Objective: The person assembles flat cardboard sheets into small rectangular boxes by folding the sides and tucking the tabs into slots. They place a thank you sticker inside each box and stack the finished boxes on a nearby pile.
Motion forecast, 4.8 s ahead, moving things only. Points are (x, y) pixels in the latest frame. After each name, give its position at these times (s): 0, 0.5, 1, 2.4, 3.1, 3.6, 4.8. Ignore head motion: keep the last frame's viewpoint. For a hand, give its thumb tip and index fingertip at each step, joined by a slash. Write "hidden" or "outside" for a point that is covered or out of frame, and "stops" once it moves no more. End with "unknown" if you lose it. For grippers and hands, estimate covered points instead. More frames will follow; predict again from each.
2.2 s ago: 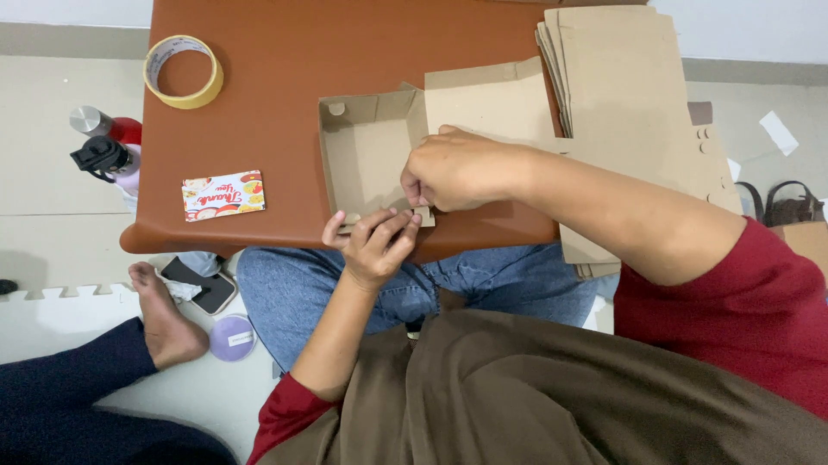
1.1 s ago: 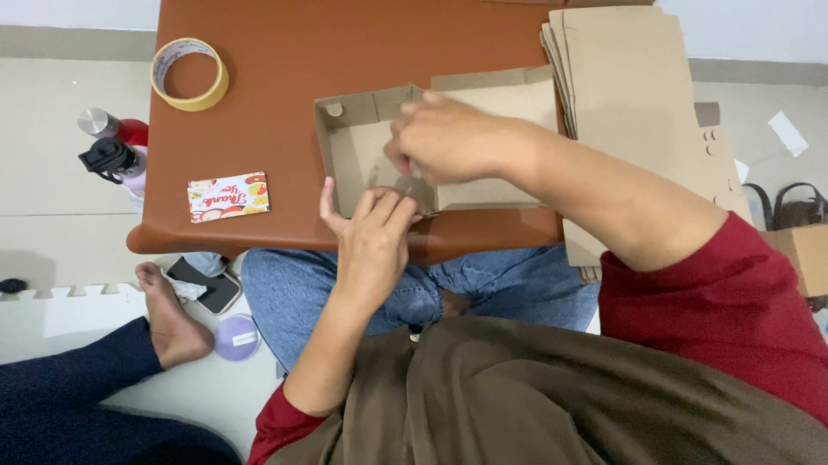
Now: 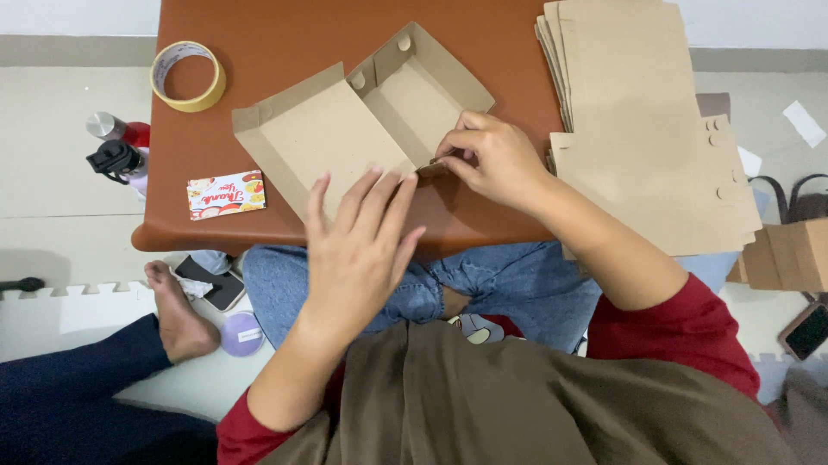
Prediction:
brown cardboard box with hinged lid: (373, 132) (369, 122) (393, 124) (399, 128) (402, 125) (401, 124) (387, 123)
left hand: (416, 226)/(409, 171) (394, 168)/(391, 170) (433, 177)/(425, 180) (437, 176)/(427, 180) (434, 170)/(423, 177) (435, 172)/(424, 178) (410, 185)/(411, 180)
right hand: (450, 161)/(445, 160) (467, 163)/(465, 159) (457, 187)/(459, 194) (456, 193)/(457, 204) (455, 191)/(458, 202) (453, 196)/(455, 205) (430, 177)/(417, 174)

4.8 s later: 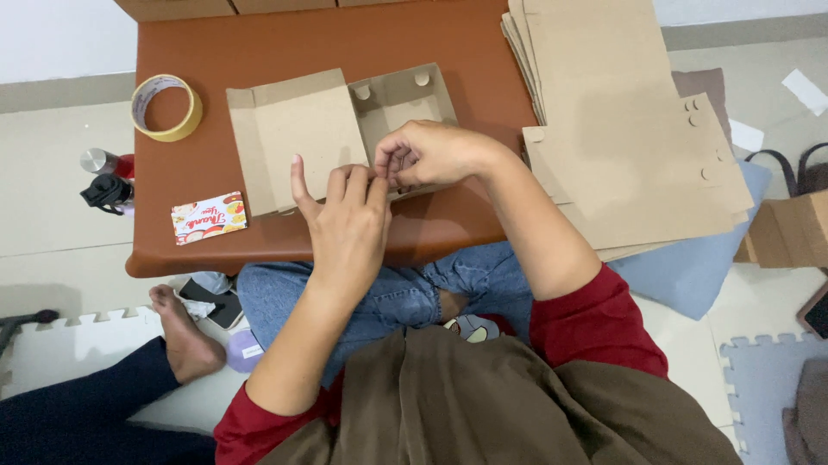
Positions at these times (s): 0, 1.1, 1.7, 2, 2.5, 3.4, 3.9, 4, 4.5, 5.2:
brown cardboard box with hinged lid: (349, 136) (370, 153) (372, 167) (380, 166) (381, 166) (385, 160) (379, 159) (372, 158) (364, 160) (410, 184)
left hand: (379, 194)/(378, 190) (299, 253)/(282, 222) (352, 258)/(350, 251) (355, 262)/(356, 256) (355, 261)/(358, 260) (362, 254)/(359, 268) (369, 266)/(364, 263) (369, 267)/(366, 263) (358, 254)/(356, 255) (367, 274)/(377, 263)
right hand: (399, 184)/(385, 183) (427, 191)/(425, 193) (376, 248)/(380, 251) (370, 266)/(373, 275) (373, 260)/(379, 275) (375, 253)/(378, 268) (377, 257)/(383, 258) (376, 227)/(369, 231) (362, 238)/(352, 247) (515, 200)/(507, 211)

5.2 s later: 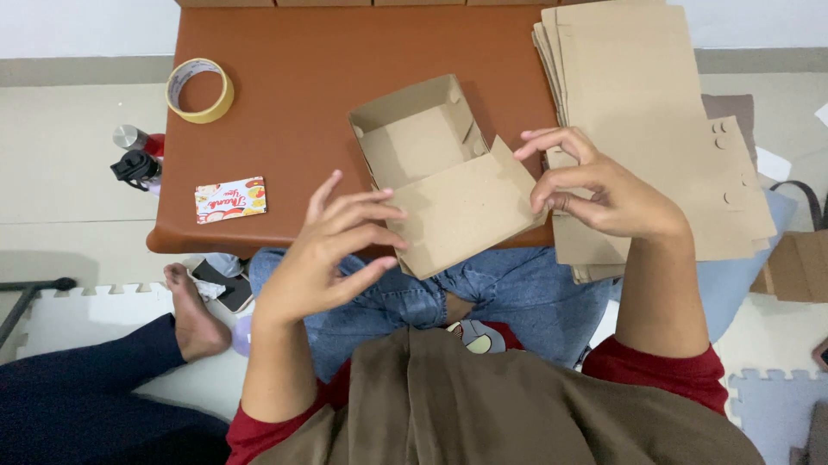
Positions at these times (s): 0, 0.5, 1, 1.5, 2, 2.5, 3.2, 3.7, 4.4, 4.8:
brown cardboard box with hinged lid: (442, 174) (475, 158) (467, 155) (466, 153) (465, 147) (445, 135) (399, 112) (416, 99) stops
thank you sticker: (230, 200) (230, 200) (230, 200) (230, 200) (230, 200) (230, 200) (230, 200) (230, 200) (224, 200) (190, 190)
left hand: (393, 258)/(403, 248) (490, 245)/(486, 243) (493, 254)/(492, 261) (495, 246)/(492, 257) (492, 235)/(500, 220) (498, 213)/(490, 214) (406, 212)/(406, 203) (341, 205)/(332, 182) (219, 223)/(210, 201) (264, 246)/(198, 200)
right hand: (542, 200)/(533, 211) (509, 248)/(506, 239) (514, 241)/(505, 235) (512, 245)/(506, 244) (514, 228)/(509, 230) (513, 238)/(518, 218) (434, 198)/(428, 151) (398, 215)/(404, 179) (262, 212)/(258, 207) (222, 205)/(221, 205)

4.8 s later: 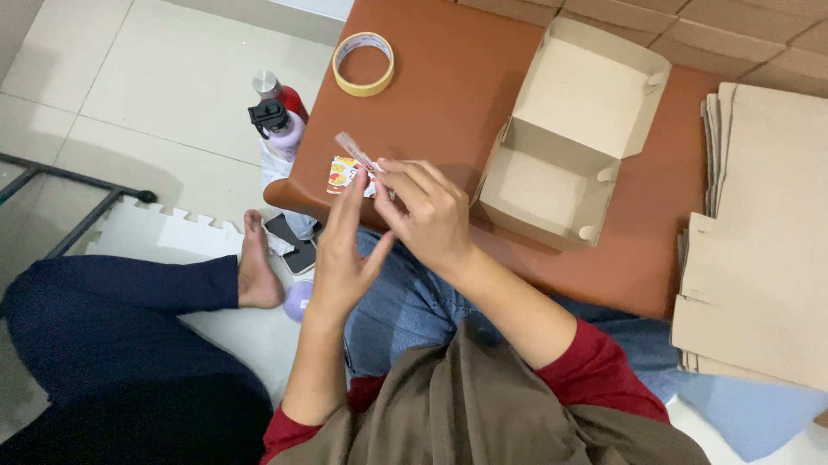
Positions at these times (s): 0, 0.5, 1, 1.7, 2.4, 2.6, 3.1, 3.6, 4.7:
brown cardboard box with hinged lid: (572, 136) (572, 136) (572, 136) (577, 133) (569, 180) (573, 183) (569, 185) (566, 172) outside
thank you sticker: (362, 160) (524, 191) (546, 184) (552, 189) (552, 189) hidden hidden hidden hidden
left hand: (396, 231)/(365, 172) (478, 179)/(475, 152) (501, 178)/(519, 156) (547, 94)/(511, 78) (501, 146)/(532, 120) (493, 170)/(523, 132) (497, 218)/(514, 192) (501, 205)/(511, 179) outside
right hand: (380, 182)/(380, 182) (560, 188)/(573, 153) (579, 174)/(573, 174) (655, 120)/(692, 108) (646, 195)/(635, 151) (647, 229)/(662, 174) (608, 243)/(618, 209) (594, 229)/(600, 207) outside

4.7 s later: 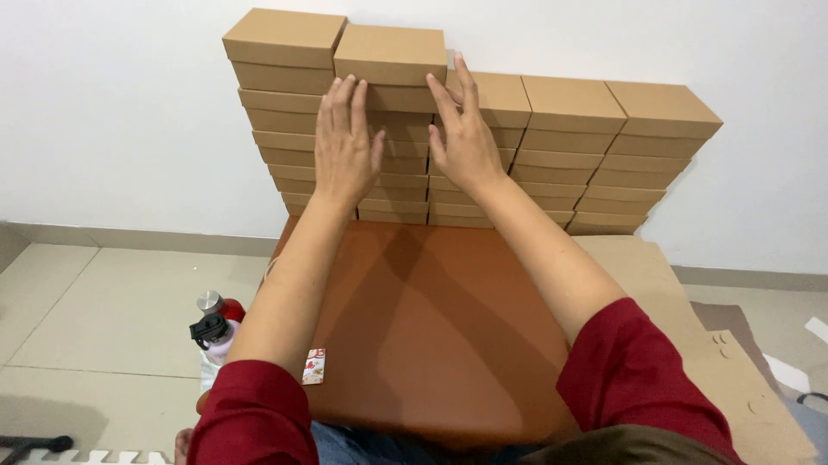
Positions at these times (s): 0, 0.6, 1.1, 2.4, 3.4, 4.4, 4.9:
brown cardboard box with hinged lid: (391, 65) (389, 47) hidden hidden hidden hidden hidden
flat cardboard box sheet: (673, 329) (673, 329) (673, 329) (715, 349) (694, 336) hidden hidden
left hand: (380, 129)/(360, 82) (383, 136)/(359, 81) (484, 374)/(478, 333) (607, 439)/(621, 406) (629, 464)/(639, 430) outside/(635, 431) (609, 440)/(624, 431)
right hand: (437, 126)/(431, 75) (433, 127)/(425, 75) (507, 397)/(507, 357) (683, 452)/(686, 430) (685, 418)/(681, 414) unknown

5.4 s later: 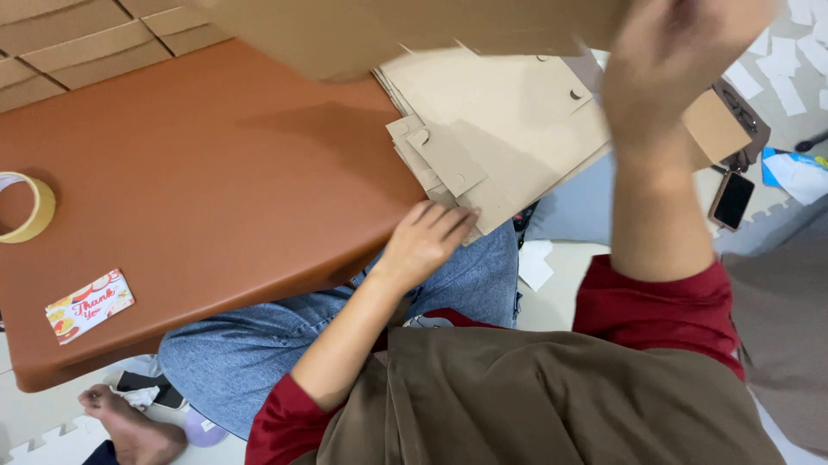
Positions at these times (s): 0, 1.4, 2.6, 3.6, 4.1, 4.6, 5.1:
flat cardboard box sheet: (414, 28) (264, 181) (263, 224) (279, 193) (278, 208) (286, 208) (278, 211)
left hand: (457, 230)/(471, 208) (238, 283)/(197, 269) (232, 292)/(147, 267) (226, 197)/(157, 165) (292, 219)/(254, 189) (295, 219)/(255, 189) (321, 244)/(255, 196)
right hand: (634, 3)/(618, 34) (294, 321)/(280, 269) (337, 274)/(325, 234) (317, 261)/(324, 220) (332, 257)/(336, 197) (292, 178)/(305, 134) (350, 246)/(348, 224)

